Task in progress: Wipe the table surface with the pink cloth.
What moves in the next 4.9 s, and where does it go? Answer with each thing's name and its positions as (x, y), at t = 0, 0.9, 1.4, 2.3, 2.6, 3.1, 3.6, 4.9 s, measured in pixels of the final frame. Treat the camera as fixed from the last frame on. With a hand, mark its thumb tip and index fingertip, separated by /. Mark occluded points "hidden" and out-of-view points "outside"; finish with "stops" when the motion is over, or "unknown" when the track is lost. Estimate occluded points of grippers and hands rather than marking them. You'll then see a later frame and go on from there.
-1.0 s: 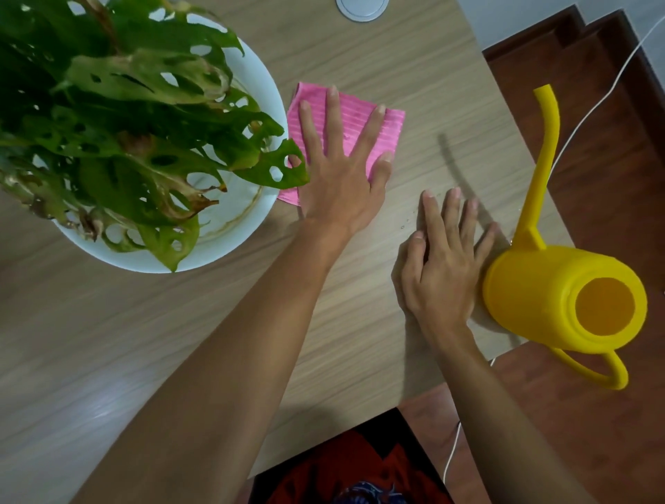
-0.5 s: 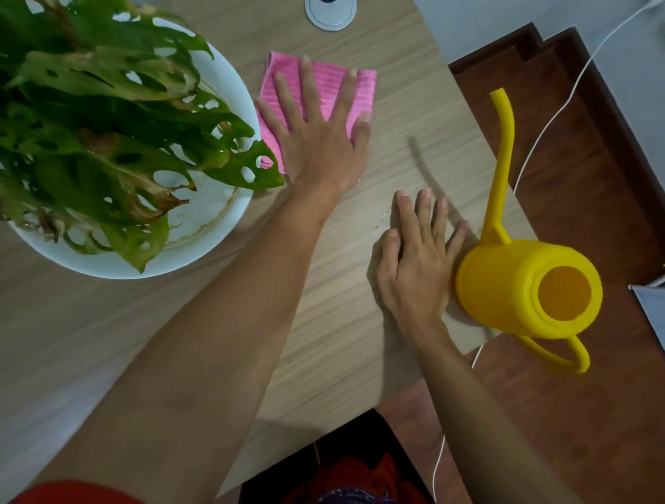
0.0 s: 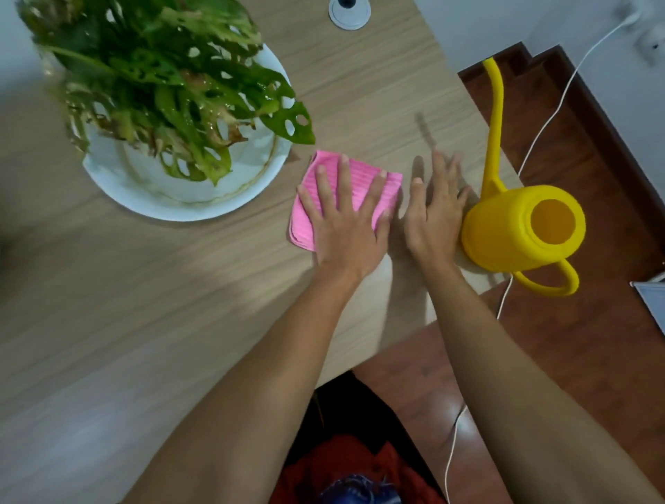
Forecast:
pink cloth: (344, 205) (386, 209) (387, 92) (329, 190) (302, 234) (189, 297) (81, 347) outside
left hand: (387, 210)/(377, 170) (252, 251)/(198, 232) (252, 249)/(199, 232) (250, 250)/(200, 228) (188, 304)/(142, 278) (56, 384)/outside (20, 388)/outside outside
right hand: (420, 181)/(437, 151) (348, 204)/(375, 169) (347, 85)/(378, 54) (292, 195)/(299, 157) (264, 239)/(272, 196) (147, 308)/(153, 260) (61, 340)/(58, 295) (168, 300)/(168, 260)

